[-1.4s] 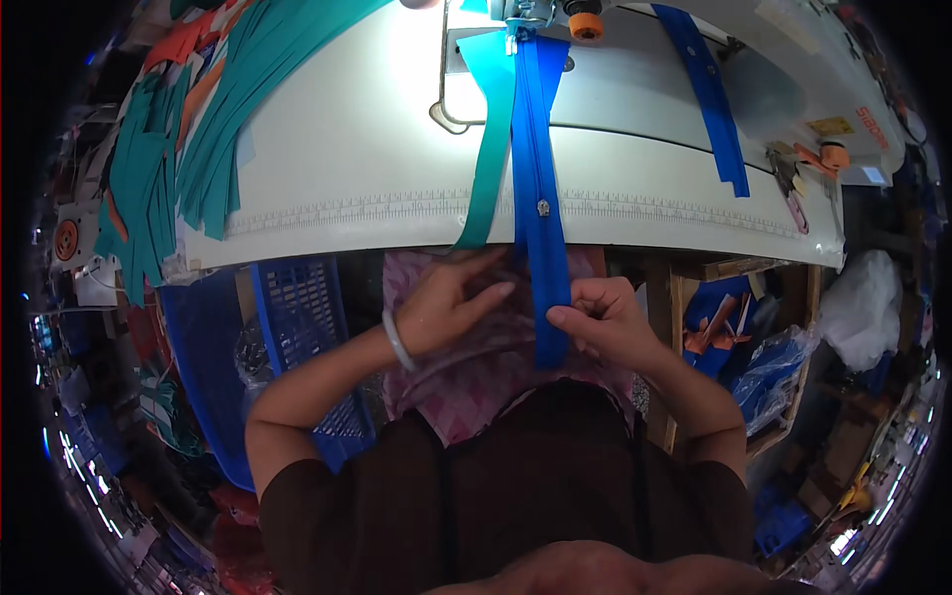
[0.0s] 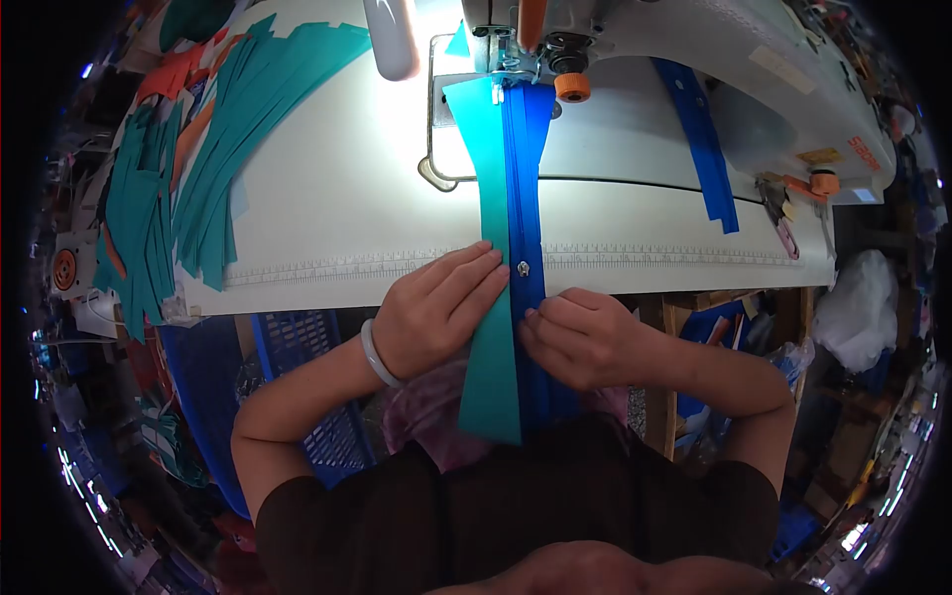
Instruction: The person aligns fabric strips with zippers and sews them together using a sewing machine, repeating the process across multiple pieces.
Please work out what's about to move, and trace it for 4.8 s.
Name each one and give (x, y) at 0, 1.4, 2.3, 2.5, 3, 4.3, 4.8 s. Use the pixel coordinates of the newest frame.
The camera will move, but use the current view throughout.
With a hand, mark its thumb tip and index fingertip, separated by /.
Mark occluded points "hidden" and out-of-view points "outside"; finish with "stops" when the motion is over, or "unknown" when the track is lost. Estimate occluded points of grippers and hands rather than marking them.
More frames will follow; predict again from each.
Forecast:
blue zipper: (524, 256) (510, 129) (497, 113) (493, 108) (515, 106) (508, 104) (495, 103)
teal fabric strip: (495, 238) (485, 110) (472, 88) (471, 81) (512, 154) (506, 162) (450, 96)
blue fabric strip: (538, 223) (519, 121) (539, 201) (538, 209) (548, 205) stops
left hand: (489, 294)/(503, 276) (483, 159)/(494, 136) (490, 148)/(483, 130) (489, 149)/(480, 136) (514, 113)/(489, 84) (496, 109)/(482, 78) (512, 154)/(520, 137)
right hand: (536, 329)/(529, 330) (514, 176)/(519, 182) (509, 180)/(492, 167) (511, 185)/(494, 168) (528, 178)/(505, 166) (527, 180)/(506, 164) (519, 186)/(514, 175)

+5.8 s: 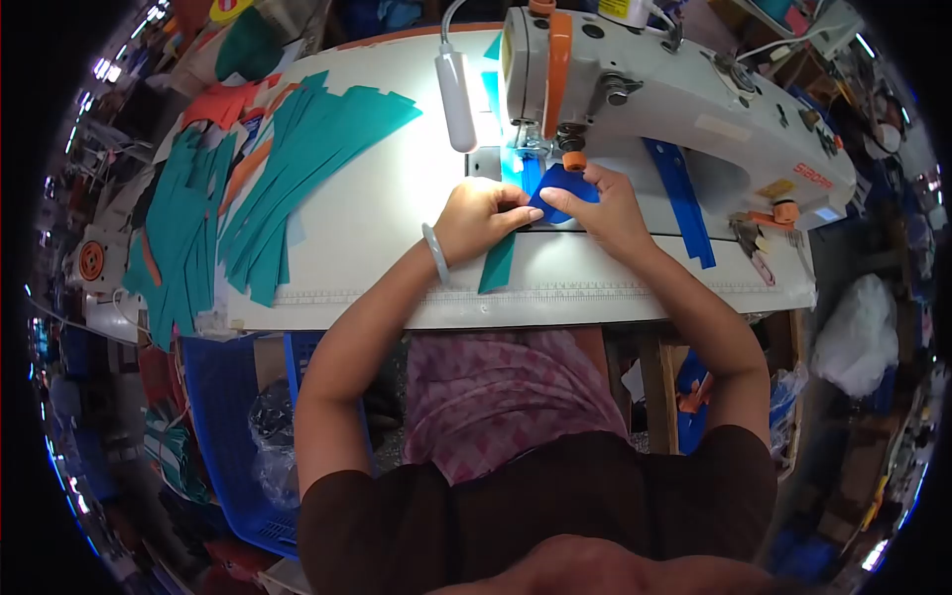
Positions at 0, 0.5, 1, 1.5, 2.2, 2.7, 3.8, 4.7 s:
blue zipper: (531, 170) (534, 175) (530, 198) (529, 182) (529, 173) (528, 177) (528, 173) (528, 161)
teal fabric strip: (512, 168) (514, 175) (509, 196) (511, 182) (508, 169) (508, 182) (509, 176) (494, 125)
blue fabric strip: (565, 190) (573, 210) (548, 237) (546, 229) (543, 191) (543, 196) (547, 203) hidden
left hand: (533, 217)/(526, 215) (540, 239)/(545, 203) (504, 283)/(522, 247) (505, 269)/(523, 245) (505, 223)/(519, 201) (503, 245)/(513, 233) (505, 248)/(512, 237) (501, 204)/(505, 168)
right hand: (552, 192)/(564, 196) (555, 222)/(560, 210) (540, 290)/(534, 287) (535, 292)/(532, 291) (530, 242)/(539, 246) (542, 256)/(538, 239) (543, 253)/(535, 245) (545, 192)/(548, 191)

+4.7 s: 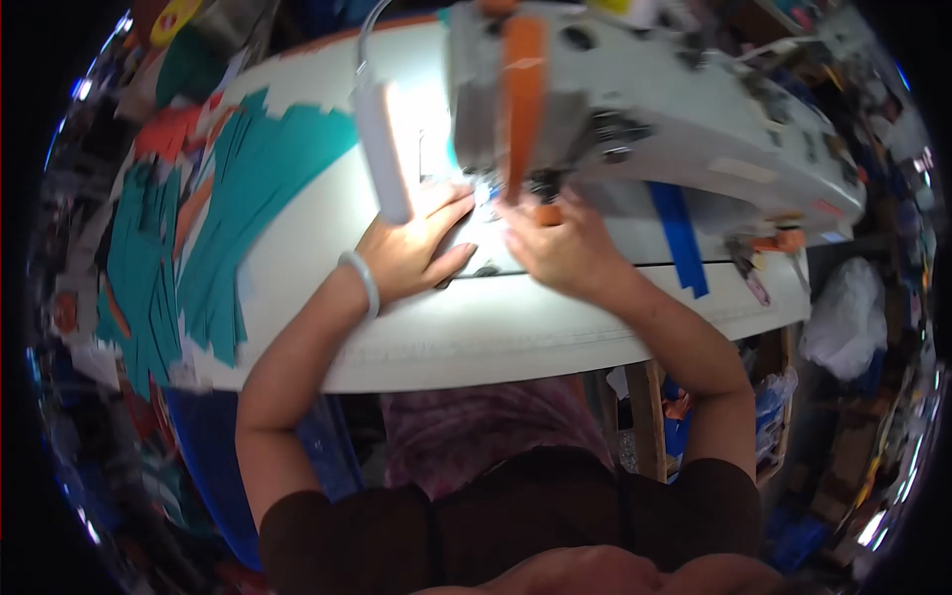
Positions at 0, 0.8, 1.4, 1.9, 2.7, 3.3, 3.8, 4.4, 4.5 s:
left hand: (464, 246)/(467, 201) (607, 177)/(612, 153) (727, 243)/(737, 219) (742, 296)/(755, 273) (768, 304)/(782, 282) (780, 305)/(793, 282) (780, 312)/(791, 290) (788, 304)/(799, 281) (763, 236)/(770, 210)
right hand: (515, 229)/(519, 225) (549, 312)/(563, 308) (588, 345)/(589, 338) unknown

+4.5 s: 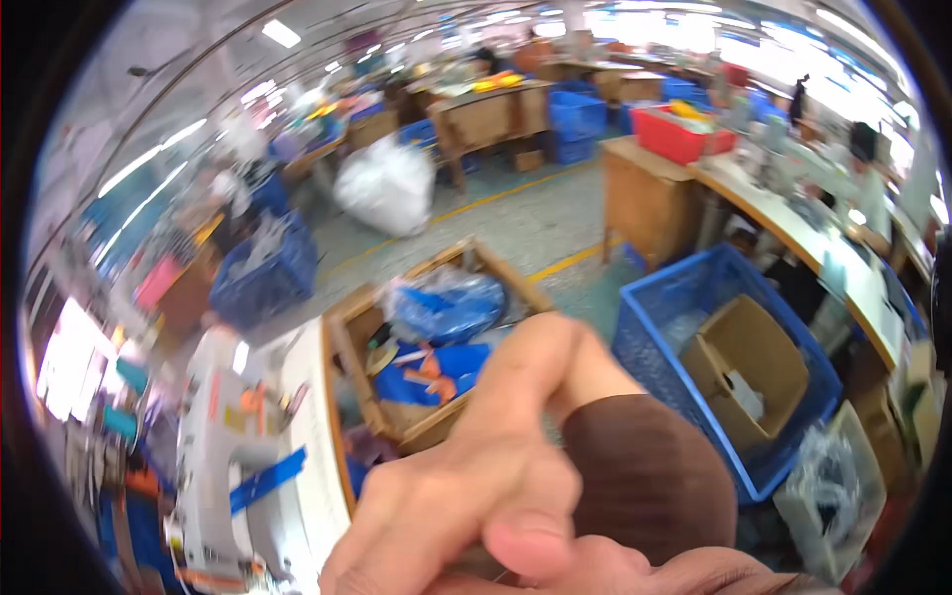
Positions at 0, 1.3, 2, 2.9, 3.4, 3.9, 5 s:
blue zipper: hidden (221, 588) (223, 592) (252, 562) stops
teal fabric strip: hidden (220, 594) (229, 594) outside stops
blue fabric strip: hidden hidden hidden hidden hidden (393, 385) (370, 428)
left hand: (267, 404)/(254, 397) (271, 588)/(266, 590) (274, 588)/(263, 586) outside (396, 491)/(393, 479) (408, 465)/(411, 457) (362, 433)/(368, 427)
right hand: outside (467, 562)/outside outside/(311, 593) (431, 483)/(440, 480) (401, 392)/(402, 389) (399, 392)/(400, 390) (441, 400)/(441, 402)

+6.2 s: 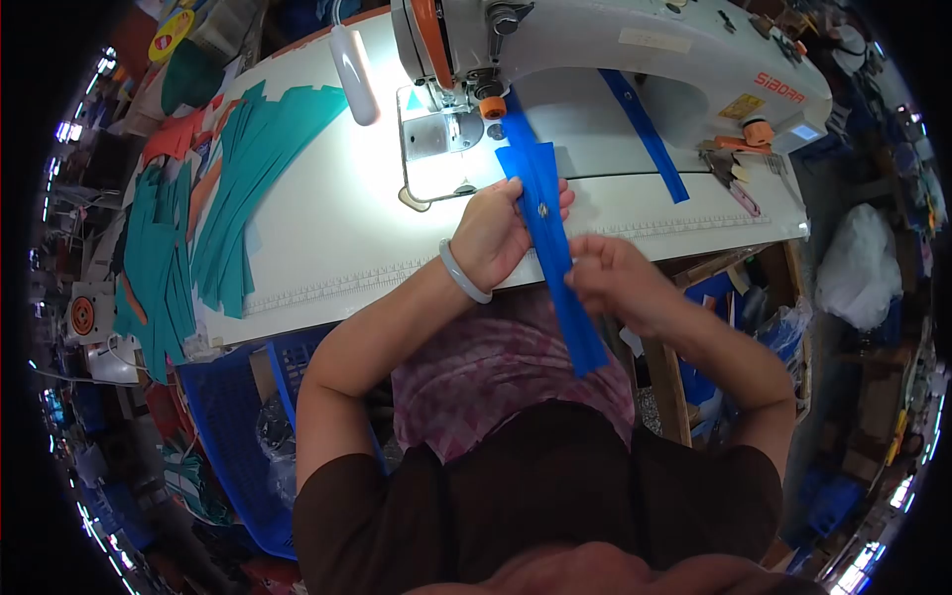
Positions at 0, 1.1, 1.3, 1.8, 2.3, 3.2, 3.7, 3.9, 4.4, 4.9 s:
blue zipper: (552, 253) (490, 248) (493, 240) (489, 235) (486, 231) (494, 230) (484, 231) stops
blue fabric strip: (556, 231) (506, 224) (511, 210) (507, 227) (505, 223) (510, 233) stops
teal fabric strip: hidden hidden hidden hidden hidden (254, 178) (368, 186) (388, 239) (403, 249) (453, 224)
left hand: (524, 178)/(546, 182) (486, 330)/(481, 324) (491, 262)/(482, 225) (490, 250)/(485, 193) (488, 238)/(474, 183) (256, 176)/(253, 171) (352, 229)/(352, 207) (381, 240)/(384, 197) (408, 255)/(417, 207) (448, 202)/(462, 171)
right hand: (568, 280)/(556, 262) (475, 176)/(489, 169) (479, 162)/(492, 153) (499, 188)/(493, 160) (495, 174)/(485, 148) (487, 191)/(466, 165) (486, 190)/(463, 162) (485, 192)/(462, 163) (486, 190)/(463, 159) (486, 193)/(469, 158)

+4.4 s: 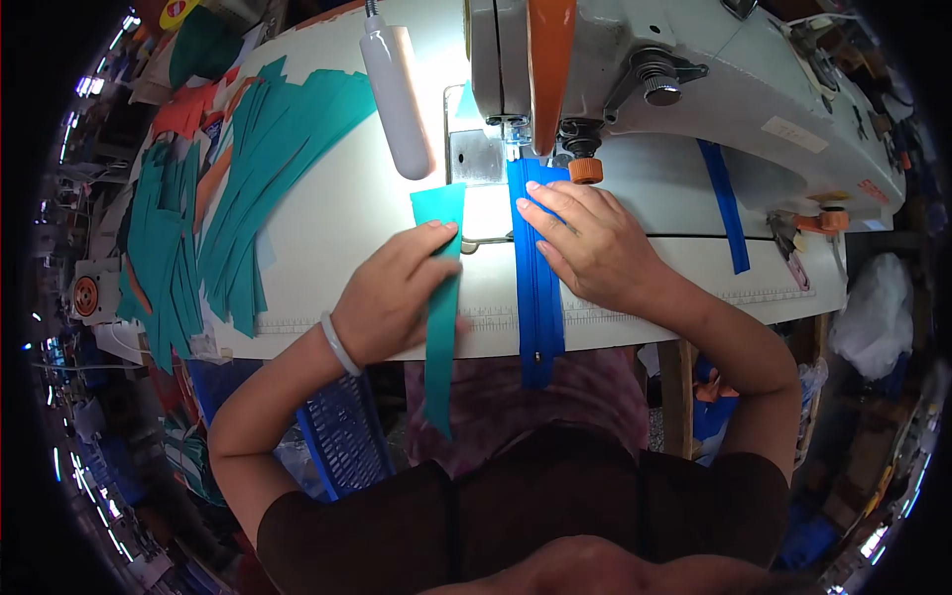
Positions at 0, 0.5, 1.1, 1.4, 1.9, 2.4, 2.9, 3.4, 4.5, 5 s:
blue zipper: (533, 272) (533, 267) (537, 264) (537, 259) (537, 253) (538, 251) (539, 265) (545, 304) (542, 318) (543, 317)
blue fabric strip: (556, 286) (558, 287) (558, 286) (557, 281) (556, 273) (554, 273) (553, 252) (559, 276) (557, 319) (558, 301)
teal fabric strip: (442, 297) (503, 275) (511, 274) (511, 269) (510, 266) (510, 262) (511, 281) (502, 292) (514, 319) (515, 300)
left hand: (447, 302)/(462, 251) (498, 246)/(519, 212) (513, 247)/(518, 212) (510, 234)/(515, 198) (499, 231)/(516, 195) (495, 230)/(516, 190) (521, 268)/(523, 245) (521, 400)/(515, 378) (538, 399)/(539, 410) (505, 356)/(518, 339)
right hand: (545, 240)/(524, 201) (545, 243)/(531, 200) (546, 240)/(537, 195) (545, 228)/(537, 183) (543, 224)/(534, 178) (544, 220)/(536, 176) (568, 356)/(565, 341) (558, 416)/(559, 423) (567, 386)/(569, 382) (554, 385)/(555, 387)

